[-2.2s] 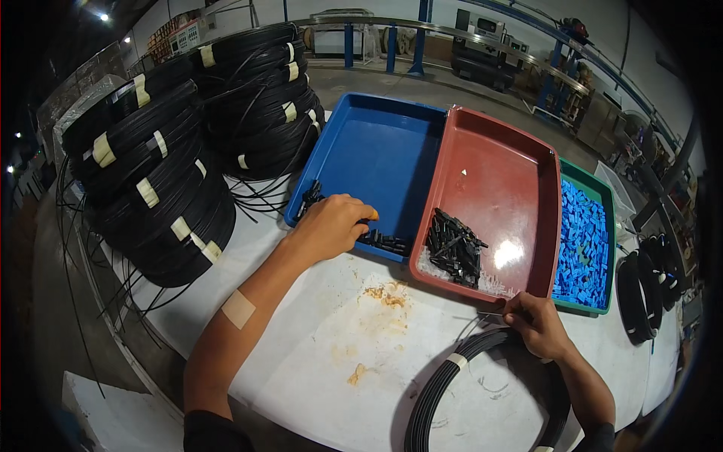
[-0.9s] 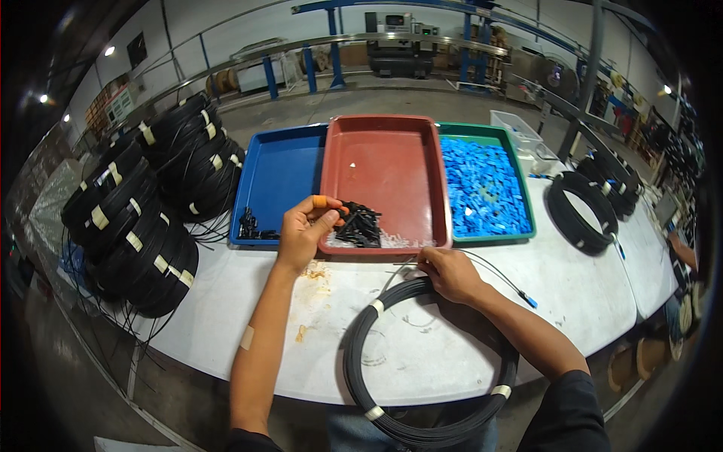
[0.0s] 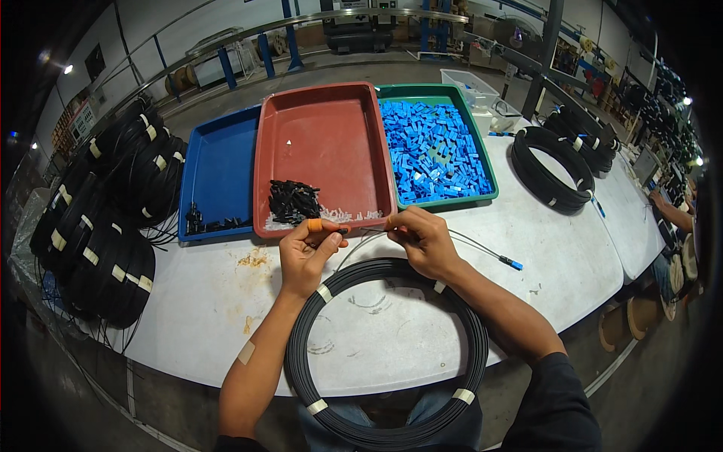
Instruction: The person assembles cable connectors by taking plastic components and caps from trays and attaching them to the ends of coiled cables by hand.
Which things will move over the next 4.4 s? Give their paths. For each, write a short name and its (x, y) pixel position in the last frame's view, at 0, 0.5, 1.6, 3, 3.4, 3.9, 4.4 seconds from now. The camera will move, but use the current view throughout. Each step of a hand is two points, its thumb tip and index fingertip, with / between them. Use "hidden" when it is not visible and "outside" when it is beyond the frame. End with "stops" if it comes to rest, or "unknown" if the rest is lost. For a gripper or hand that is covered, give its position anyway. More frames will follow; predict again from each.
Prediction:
short black connector boot: (343, 231) (350, 241) (358, 245) (365, 255) stops
left hand: (337, 235)/(336, 228) (343, 245)/(343, 235) (353, 253)/(352, 246) (358, 262)/(361, 255) (359, 261)/(363, 251) stops
right hand: (392, 229)/(391, 224) (387, 243)/(388, 238) (390, 248)/(392, 242) (388, 259)/(386, 251) (379, 255)/(383, 254) (388, 258)/(384, 249) (381, 253)/(383, 248)

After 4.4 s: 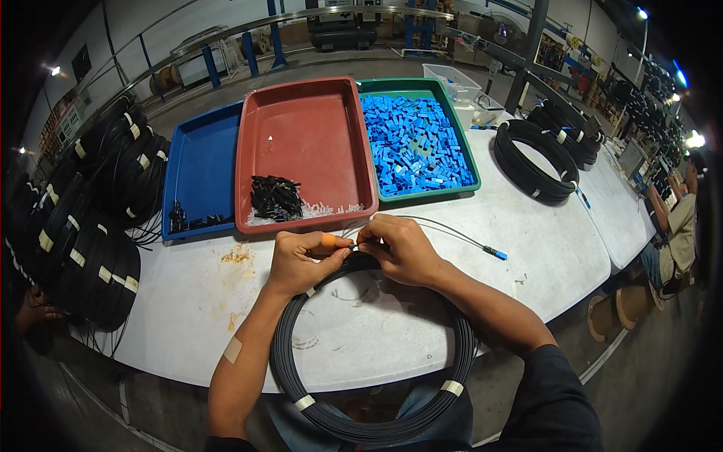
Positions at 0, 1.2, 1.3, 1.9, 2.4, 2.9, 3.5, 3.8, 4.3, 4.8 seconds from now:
coiled black cable with tape bands: (372, 347) (373, 346) (373, 346) (373, 347) (374, 348) (369, 342) (359, 320) (362, 321) (372, 339) (373, 343)
short black connector boot: (351, 246) (353, 247) (354, 248) (354, 253) (355, 253) (359, 260) (368, 270) (370, 270) (373, 249) (392, 240)
long black connector body: hidden hidden hidden hidden hidden hidden hidden (298, 188) (348, 181) (356, 228)
left hand: (345, 252)/(347, 241) (346, 253)/(343, 238) (344, 251)/(340, 238) (346, 255)/(341, 235) (348, 256)/(345, 248) (273, 199)/(277, 187) (277, 191)/(278, 181) (293, 191)/(293, 182) (344, 193)/(350, 174) (351, 236)/(350, 218)
right hand: (364, 246)/(365, 240) (366, 248)/(368, 240) (364, 251)/(363, 240) (362, 259)/(362, 247) (357, 259)/(354, 249) (365, 264)/(364, 256) (370, 274)/(367, 266) (370, 276)/(367, 268) (371, 256)/(370, 249) (386, 241)/(380, 236)

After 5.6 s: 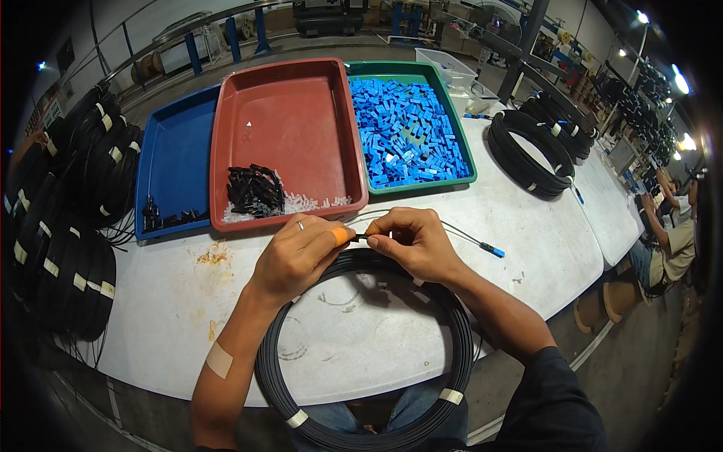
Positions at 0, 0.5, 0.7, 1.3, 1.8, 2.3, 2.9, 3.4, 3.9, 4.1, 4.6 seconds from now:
short black connector boot: (374, 237) (373, 239) (373, 240) (372, 243) (367, 246) (373, 229) (362, 240) (363, 248) stops
long black connector body: (352, 237) (361, 244) (361, 243) (336, 240) (332, 242) (321, 232) (339, 238) (349, 247) (348, 246) (351, 246) (354, 246)
left hand: (345, 247)/(348, 234) (347, 252)/(351, 245) (346, 255)/(351, 246) (343, 254)/(342, 230) (343, 251)/(344, 224) (337, 236)/(329, 224) (348, 245)/(339, 229) (352, 253)/(348, 237) (345, 254)/(343, 243) stops
right hand: (371, 240)/(370, 236) (375, 246)/(370, 243) (374, 247)/(368, 243) (370, 246)/(367, 241) (370, 249)/(366, 241) (376, 239)/(377, 221) (377, 251)/(369, 241) (374, 256)/(366, 245) (372, 255)/(365, 239) (376, 248)/(371, 237) (372, 247)/(370, 240)

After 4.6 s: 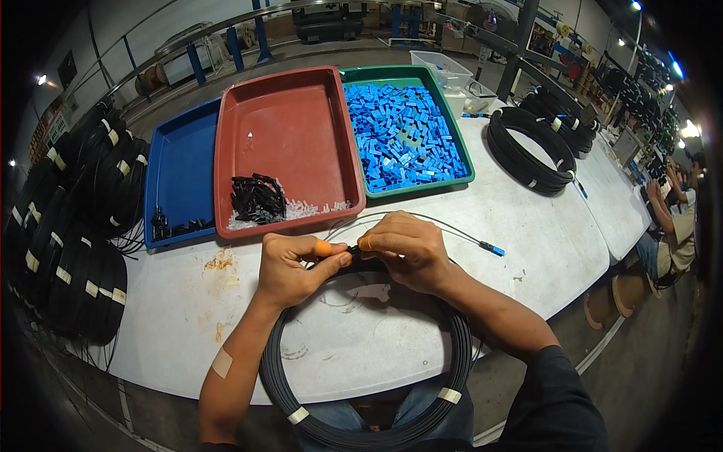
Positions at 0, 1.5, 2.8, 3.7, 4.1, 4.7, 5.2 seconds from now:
coiled black cable with tape bands: (366, 351) (365, 351) (360, 347) (355, 325) (363, 348) stops
short black connector boot: (358, 250) (370, 241) (370, 241) (375, 248) (373, 238) (365, 232) (363, 238)
long black connector body: (349, 250) (348, 245) (350, 245) (358, 250) (354, 238) (345, 232) (344, 240)
small clear plastic cap: hidden hidden hidden hidden hidden (290, 173) (329, 238)
left hand: (344, 257)/(340, 250) (342, 258)/(338, 228) (286, 202)/(290, 187) (305, 212)/(306, 209) (303, 215)/(308, 209) (291, 179)/(291, 170) (320, 239)/(318, 230)
right hand: (366, 250)/(364, 243) (368, 248)/(365, 232) (379, 247)/(366, 234) (382, 252)/(373, 238) (379, 243)/(367, 231) (371, 238)/(360, 226) (371, 244)/(361, 233)

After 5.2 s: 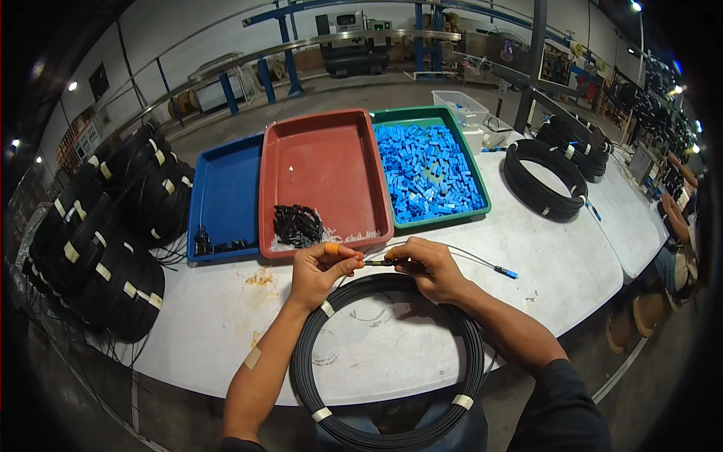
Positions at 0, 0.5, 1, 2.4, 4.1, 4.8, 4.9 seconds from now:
coiled black cable with tape bands: (387, 362) (388, 362) (386, 364) (388, 363) (403, 326) (389, 364) (390, 364)
short black connector boot: (392, 262) (394, 265) (390, 272) (381, 278) hidden (383, 268) (384, 267)
long black connector body: (376, 263) (379, 267) (377, 273) (370, 281) (373, 291) (371, 268) (372, 268)
left hand: (355, 261)/(354, 254) (363, 274)/(362, 264) (364, 280)/(365, 259) (368, 300)/(375, 248) (431, 174)/(428, 168) (326, 259)/(323, 247) (332, 259)/(329, 248)
right hand: (399, 267)/(391, 257) (403, 272)/(393, 260) (400, 273)/(391, 264) (398, 279)/(385, 274) (380, 297)/(377, 288) (397, 272)/(379, 264) (397, 272)/(380, 263)

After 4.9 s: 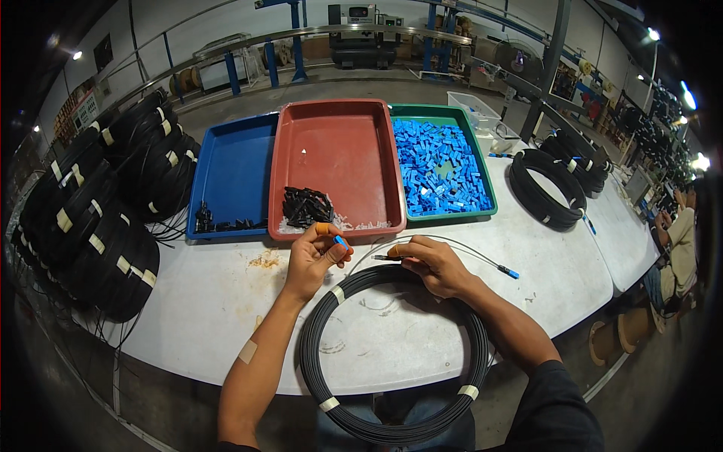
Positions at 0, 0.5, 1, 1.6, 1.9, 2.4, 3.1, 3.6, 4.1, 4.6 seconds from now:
blue connector housing: (341, 242) (339, 245) (354, 256) (361, 263) (351, 252) (360, 263) (370, 269) (368, 267) (372, 275) (366, 269)
left hand: (345, 245)/(341, 234) (349, 245)/(341, 238) (364, 261)/(357, 249) (368, 265)/(362, 257) (362, 256)/(355, 248) (371, 269)/(360, 258) (374, 276)/(370, 247) (381, 276)/(369, 243) (381, 280)/(374, 255) (377, 274)/(374, 266)
right hand: (406, 263)/(391, 253) (405, 268)/(389, 257) (408, 283)/(380, 261) (407, 284)/(373, 265) (403, 267)/(394, 251) (405, 269)/(398, 258) (397, 263)/(399, 253) (398, 267)/(401, 257) stops

